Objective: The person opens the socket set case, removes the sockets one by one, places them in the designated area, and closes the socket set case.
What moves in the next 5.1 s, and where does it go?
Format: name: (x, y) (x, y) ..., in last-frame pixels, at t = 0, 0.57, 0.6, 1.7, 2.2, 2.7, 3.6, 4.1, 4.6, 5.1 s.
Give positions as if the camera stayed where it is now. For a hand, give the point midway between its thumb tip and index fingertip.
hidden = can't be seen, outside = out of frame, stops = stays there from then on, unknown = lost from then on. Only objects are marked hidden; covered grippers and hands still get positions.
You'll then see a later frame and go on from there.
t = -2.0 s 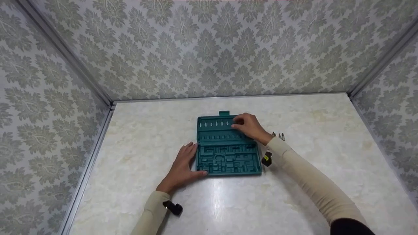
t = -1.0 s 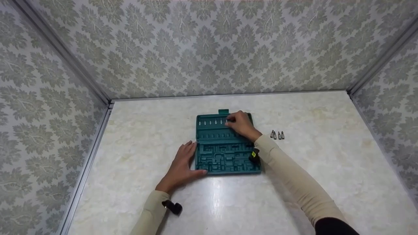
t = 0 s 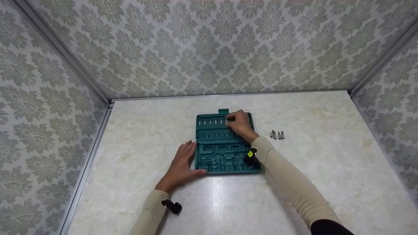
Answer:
small silver bit socket: (227, 121) (227, 121) (227, 121) (245, 117) (264, 123) (283, 130) (287, 135) stops
right hand: (222, 119) (223, 119) (223, 119) (241, 116) (259, 122) (278, 128) (282, 134) (281, 133) (272, 127) (244, 125)

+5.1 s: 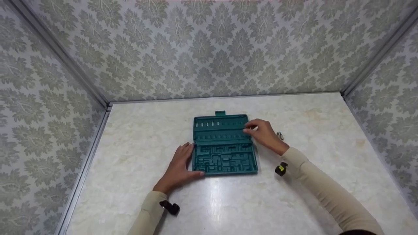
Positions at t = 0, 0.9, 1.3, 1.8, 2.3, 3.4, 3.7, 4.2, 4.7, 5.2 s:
small silver bit socket: (218, 123) (218, 123) (218, 123) (219, 123) (219, 122) (242, 129) (254, 131) (279, 133) (291, 135) (286, 135)
right hand: (240, 127) (216, 122) (214, 122) (214, 122) (214, 122) (237, 128) (250, 131) (275, 133) (285, 137) (281, 136)

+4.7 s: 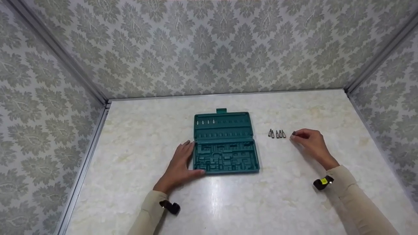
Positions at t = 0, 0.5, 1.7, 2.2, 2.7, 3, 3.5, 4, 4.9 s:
right hand: (287, 135) (283, 134) (284, 127) (262, 123) (243, 121) (235, 121) (220, 121) (211, 120) (210, 119)

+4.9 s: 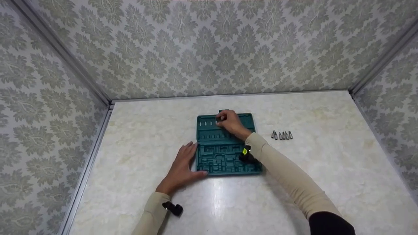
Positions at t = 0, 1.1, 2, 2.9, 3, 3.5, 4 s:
small silver bit socket: (217, 122) (235, 119) (272, 127) (296, 134) stops
right hand: (213, 120) (230, 118) (267, 127) (290, 134) stops

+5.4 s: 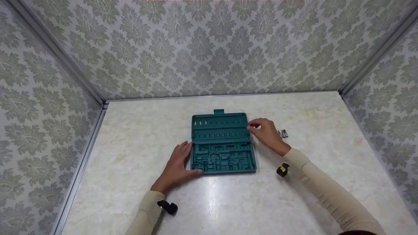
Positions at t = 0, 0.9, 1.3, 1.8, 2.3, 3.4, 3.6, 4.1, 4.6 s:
small silver bit socket: (206, 122) (206, 122) (206, 122) (206, 123) (206, 122) (214, 119) (219, 120) (231, 124) (245, 129)
right hand: (243, 125) (216, 124) (207, 123) (202, 121) (201, 120) (210, 119) (214, 121) (226, 123) (240, 128)

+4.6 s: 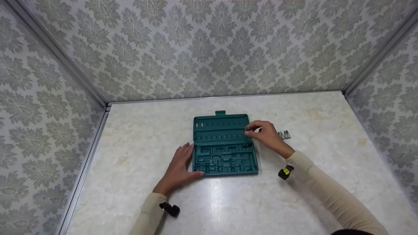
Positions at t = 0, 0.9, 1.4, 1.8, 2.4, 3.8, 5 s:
small silver bit socket: (246, 131) (293, 130) (293, 134) (291, 134) hidden (291, 135) (291, 135)
right hand: (242, 130) (287, 129) (288, 134) (287, 133) (277, 130) (221, 124) (198, 123)

